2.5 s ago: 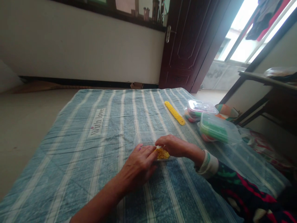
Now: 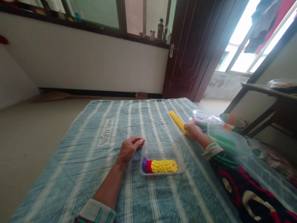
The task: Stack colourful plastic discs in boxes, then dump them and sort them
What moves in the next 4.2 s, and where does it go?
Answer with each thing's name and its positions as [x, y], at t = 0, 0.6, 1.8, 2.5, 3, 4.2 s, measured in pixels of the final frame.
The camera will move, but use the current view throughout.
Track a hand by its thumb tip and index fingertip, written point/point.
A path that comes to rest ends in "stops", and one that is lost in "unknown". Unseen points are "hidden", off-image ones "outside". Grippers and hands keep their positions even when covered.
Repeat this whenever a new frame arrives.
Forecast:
yellow plastic disc: [186, 132] [153, 157] hidden [153, 156] [149, 156] [147, 154]
left hand: [144, 140]/[144, 141] [145, 142]/[146, 143] [146, 143]/[146, 143] [146, 143]/[146, 144] [145, 143]/[146, 143] [144, 175]/[148, 160]
right hand: [188, 132]/[185, 132] [156, 155]/[153, 160] [152, 156]/[147, 162] [156, 159]/[153, 155] [154, 158]/[151, 155] [147, 156]/[150, 155]

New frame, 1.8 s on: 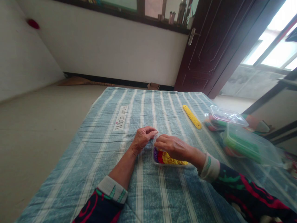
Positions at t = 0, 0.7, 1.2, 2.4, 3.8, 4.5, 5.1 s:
yellow plastic disc: hidden [164, 146] [160, 145] [158, 143] [158, 144] [158, 142] [160, 144]
left hand: [158, 132]/[158, 133] [158, 132]/[158, 133] [158, 132]/[158, 133] [155, 162]/[159, 149] [153, 163]/[160, 149] [156, 164]/[162, 147] [158, 144]/[159, 143]
right hand: [163, 146]/[159, 151] [167, 149]/[164, 145] [165, 148]/[161, 145] [159, 144]/[161, 144] [160, 148]/[159, 146] [160, 146]/[159, 149] [162, 145]/[159, 143]

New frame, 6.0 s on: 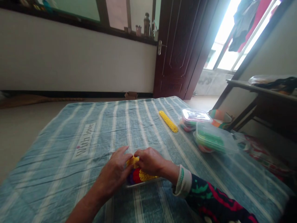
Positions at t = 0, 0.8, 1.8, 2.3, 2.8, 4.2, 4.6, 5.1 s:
yellow plastic disc: [175, 129] [175, 129] [172, 129] [144, 162] [132, 165] [137, 162] [135, 161] [137, 161]
left hand: [133, 163]/[134, 158] [131, 162]/[134, 160] [131, 165]/[135, 162] [133, 166]/[136, 163] [134, 164]/[136, 166] [132, 165]/[138, 161] stops
right hand: [137, 162]/[134, 160] [151, 143]/[147, 142] [175, 128]/[172, 126] [151, 158]/[144, 163] [139, 163]/[138, 166] [140, 161]/[140, 158] [138, 161]/[139, 157] [167, 126]/[164, 123]

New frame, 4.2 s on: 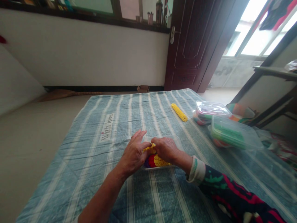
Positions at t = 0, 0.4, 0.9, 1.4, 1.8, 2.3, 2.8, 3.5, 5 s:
yellow plastic disc: [185, 119] [185, 119] [183, 117] [181, 116] [182, 116] [173, 125] [156, 149] [154, 147] [155, 145]
left hand: [147, 150]/[152, 147] [151, 148]/[152, 145] [149, 148]/[151, 146] [148, 149]/[151, 147] [148, 149]/[151, 147] [150, 150]/[152, 148] [150, 150]/[154, 145] [152, 150]/[154, 145] [154, 148]/[155, 142]
right hand: [154, 147]/[154, 145] [152, 147]/[153, 144] [179, 117]/[176, 114] [184, 116]/[180, 114] [185, 117]/[182, 114] [174, 126]/[174, 125] [160, 144]/[152, 147] [159, 147]/[157, 148] [158, 147]/[155, 145]

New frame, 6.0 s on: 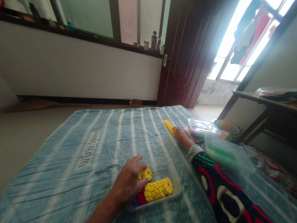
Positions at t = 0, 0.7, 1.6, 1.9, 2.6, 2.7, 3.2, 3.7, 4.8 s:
yellow plastic disc: [174, 132] [166, 148] [150, 177] [149, 177] [153, 175] [154, 175] [152, 172] [154, 172] [155, 173]
left hand: [144, 178]/[147, 171] [147, 180]/[148, 170] [146, 180]/[148, 171] [147, 182]/[148, 170] [148, 181]/[148, 170] [148, 180]/[148, 169] [150, 175]/[151, 166] [151, 175]/[152, 168] [149, 178]/[151, 171]
right hand: [177, 133]/[172, 130] [167, 150]/[165, 146] [154, 177]/[148, 177] [154, 177]/[147, 175] [159, 173]/[155, 174] [159, 173]/[155, 174] [156, 172]/[153, 171] [158, 171]/[155, 171] [176, 133]/[171, 126]

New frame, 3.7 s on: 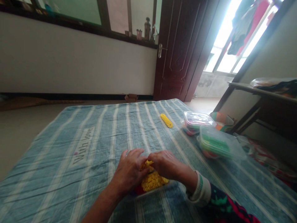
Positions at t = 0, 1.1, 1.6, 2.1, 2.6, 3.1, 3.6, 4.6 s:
yellow plastic disc: [170, 125] [169, 125] [169, 125] [156, 168] [150, 167] [150, 166] [154, 166] [155, 166]
left hand: [147, 168]/[148, 161] [146, 171]/[147, 164] [147, 171]/[147, 164] [149, 171]/[148, 163] [149, 171]/[148, 164] [150, 170]/[148, 164] [150, 171]/[148, 164] [154, 167]/[153, 163]
right hand: [154, 164]/[151, 164] [172, 126]/[167, 120] [171, 125]/[169, 123] [163, 161]/[160, 166] [155, 165]/[155, 170] [156, 168]/[151, 168] [160, 165]/[158, 167] [163, 164]/[156, 166]

